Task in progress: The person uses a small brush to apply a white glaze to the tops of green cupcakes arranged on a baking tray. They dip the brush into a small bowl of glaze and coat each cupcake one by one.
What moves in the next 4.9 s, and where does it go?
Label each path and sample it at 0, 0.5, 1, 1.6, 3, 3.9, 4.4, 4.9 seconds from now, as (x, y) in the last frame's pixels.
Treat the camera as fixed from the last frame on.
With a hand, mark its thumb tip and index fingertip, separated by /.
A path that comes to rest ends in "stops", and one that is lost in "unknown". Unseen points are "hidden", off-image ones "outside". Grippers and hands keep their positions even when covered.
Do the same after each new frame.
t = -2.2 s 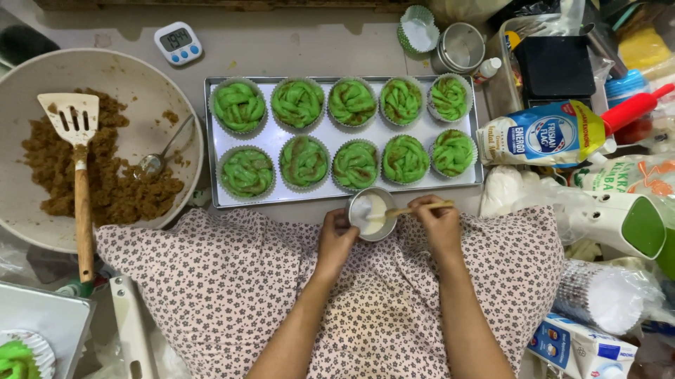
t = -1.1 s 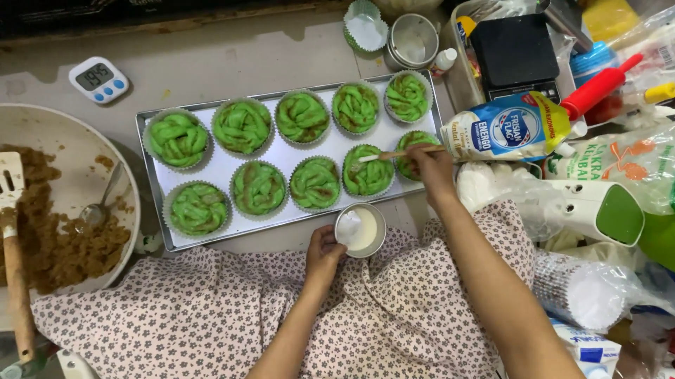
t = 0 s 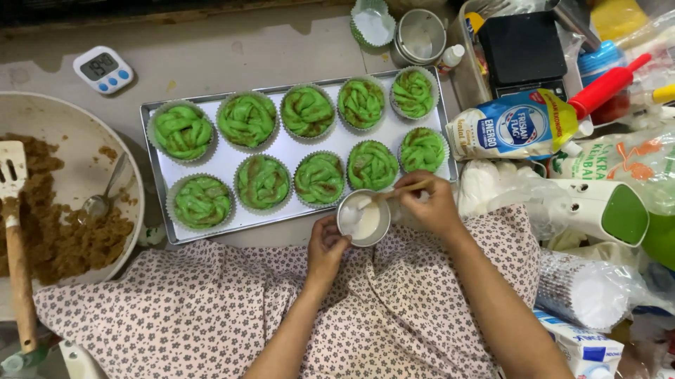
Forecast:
small metal glaze bowl: (364, 217) (369, 232) (368, 230) (364, 217) (360, 224) (350, 209) stops
small wooden-handled brush: (392, 194) (398, 162) (391, 174) (388, 198) (402, 175) (419, 178) (418, 162) (427, 163)
left hand: (349, 239)/(335, 218) (349, 246)/(343, 225) (347, 246)/(341, 223) (352, 241)/(334, 217) (345, 244)/(333, 222) (341, 235)/(321, 214) stops
right hand: (397, 194)/(394, 189) (400, 161)/(400, 154) (395, 169)/(395, 163) (392, 199)/(384, 198) (405, 173)/(404, 168) (431, 174)/(423, 171) (419, 163)/(416, 157) (433, 159)/(432, 157)

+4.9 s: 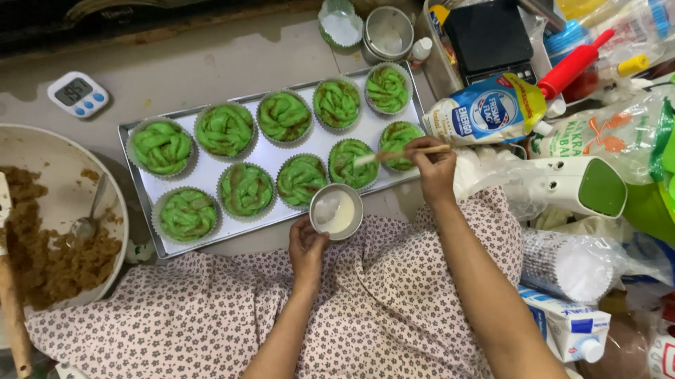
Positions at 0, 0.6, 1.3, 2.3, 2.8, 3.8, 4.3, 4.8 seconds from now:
small metal glaze bowl: (336, 212) (329, 208) (331, 209) (329, 209) (333, 204) (316, 198) (315, 201) (325, 202)
small wooden-handled brush: (402, 155) (393, 170) (398, 165) (413, 153) (407, 146) (381, 145) (373, 142) (384, 159)
left hand: (326, 234)/(310, 217) (322, 234)/(305, 217) (322, 233)/(305, 217) (322, 234)/(305, 217) (324, 229)/(306, 212) (313, 224)/(293, 210) (311, 226)/(293, 212) (320, 228)/(299, 212)
right hand: (407, 150)/(406, 149) (401, 162)/(395, 162) (403, 161)/(401, 159) (419, 147)/(416, 145) (408, 143)/(407, 140) (388, 145)/(384, 139) (375, 144)/(374, 139) (384, 156)/(384, 155)

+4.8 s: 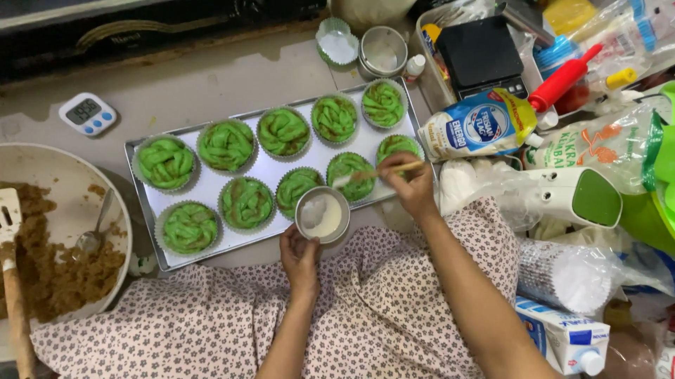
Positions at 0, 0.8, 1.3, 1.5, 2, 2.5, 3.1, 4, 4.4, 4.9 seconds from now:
small metal glaze bowl: (323, 215) (321, 216) (324, 218) (329, 220) (337, 224) (319, 218) (316, 218) (310, 219) (328, 220) (330, 219)
small wooden-handled brush: (379, 173) (402, 155) (398, 155) (395, 159) (390, 174) (376, 167) (380, 166) (369, 172) (400, 167) (381, 197)
left hand: (318, 240)/(297, 224) (317, 240)/(299, 226) (319, 243)/(301, 229) (322, 244)/(306, 229) (328, 247)/(311, 231) (316, 243)/(297, 230) (312, 243)/(295, 231) (306, 243)/(286, 231) (320, 244)/(304, 229) (325, 244)/(306, 227)
right hand: (379, 170)/(378, 168) (407, 155)/(407, 152) (400, 155)/(400, 151) (396, 160)/(396, 156) (396, 170)/(390, 170) (380, 164)/(377, 161) (388, 164)/(384, 160) (372, 170)/(371, 166) (403, 166)/(398, 164) (390, 195)/(383, 191)

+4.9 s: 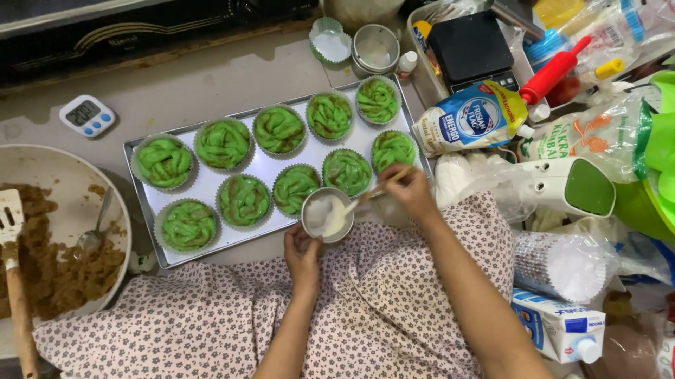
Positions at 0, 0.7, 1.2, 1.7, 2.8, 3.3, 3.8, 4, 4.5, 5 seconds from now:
small metal glaze bowl: (327, 215) (311, 212) (295, 233) (303, 231) (323, 235) (347, 236) (340, 236) (346, 239) (335, 229) (348, 213)
small wooden-handled brush: (376, 191) (395, 183) (387, 202) (374, 201) (375, 212) (377, 239) (362, 251) (375, 239) (385, 241) (439, 156)
left hand: (322, 239)/(303, 223) (306, 233)/(289, 223) (291, 255)/(275, 245) (297, 255)/(280, 243) (314, 256)/(300, 241) (338, 264)/(322, 240) (332, 263)/(316, 241) (337, 265)/(320, 244) (328, 254)/(311, 239) (340, 236)/(324, 223)
right hand: (384, 188)/(377, 185) (391, 187)/(393, 180) (381, 207)/(387, 204) (375, 218)/(380, 216) (372, 232)/(376, 226) (376, 242)/(373, 239) (360, 254)/(362, 251) (374, 240)/(372, 241) (391, 240)/(388, 243) (453, 154)/(456, 149)

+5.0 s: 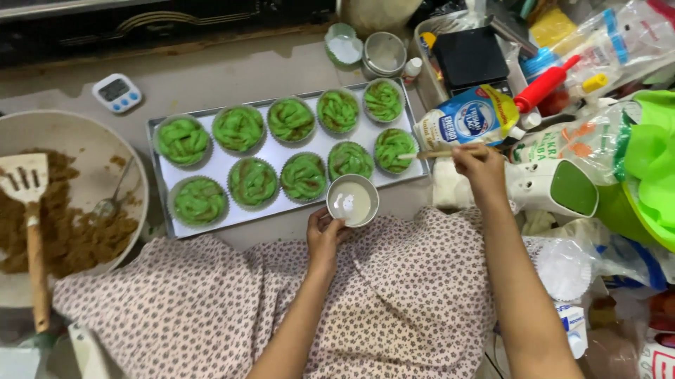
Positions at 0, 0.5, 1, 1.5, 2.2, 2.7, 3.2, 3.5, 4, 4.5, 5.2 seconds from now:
small metal glaze bowl: (352, 200) (370, 188) (369, 182) (376, 170) (356, 167) (360, 170) (367, 171) (372, 167) (362, 163) (364, 167) (367, 170)
small wooden-handled brush: (441, 154) (419, 141) (427, 139) (420, 164) (437, 148) (436, 151) (437, 152) (409, 173) (441, 148) (451, 151) (438, 160)
left hand: (344, 220)/(329, 209) (360, 205)/(347, 197) (360, 200)/(345, 189) (371, 189)/(349, 177) (351, 187)/(333, 180) (354, 191)/(336, 181) (361, 191)/(341, 179) (371, 191)/(347, 174) (358, 184)/(337, 176) (359, 188)/(341, 179) (362, 190)/(344, 181)
right hand: (453, 152)/(457, 148) (430, 139)/(430, 136) (435, 134)/(437, 133) (419, 163)/(419, 161) (446, 145)/(446, 145) (445, 146)/(444, 145) (452, 145)/(449, 145) (410, 164)/(407, 167) (450, 148)/(448, 144) (460, 152)/(464, 152) (448, 159)/(450, 160)

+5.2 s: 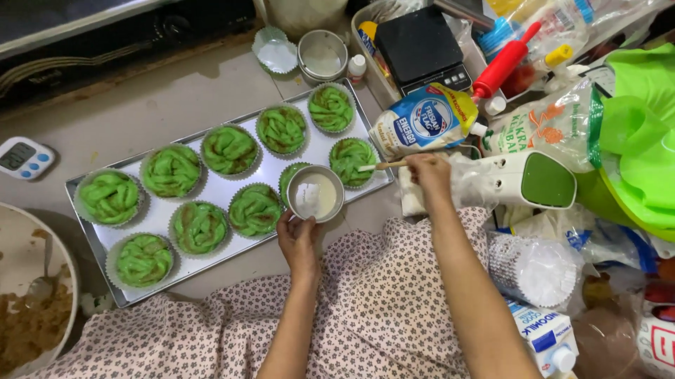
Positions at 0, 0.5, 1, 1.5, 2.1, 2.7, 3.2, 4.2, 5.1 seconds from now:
small metal glaze bowl: (315, 194) (326, 194) (314, 194) (318, 194) (339, 193) (319, 185) (313, 187) (330, 183) (311, 187)
small wooden-handled brush: (394, 164) (367, 189) (406, 161) (409, 158) (365, 186) (386, 145) (362, 149) (366, 186) (396, 164)
left hand: (312, 219)/(293, 210) (324, 220)/(298, 206) (309, 220)/(288, 210) (314, 220)/(294, 210) (338, 218)/(310, 202) (315, 209)/(294, 201) (310, 212)/(288, 204) (328, 208)/(302, 197) (309, 212)/(289, 206)
right hand: (405, 161)/(408, 162) (371, 185)/(369, 183) (420, 155)/(422, 157) (420, 155)/(420, 155) (358, 182)/(359, 181) (399, 136)/(398, 142) (365, 143)/(369, 144) (369, 174)/(371, 178) (410, 170)/(410, 169)

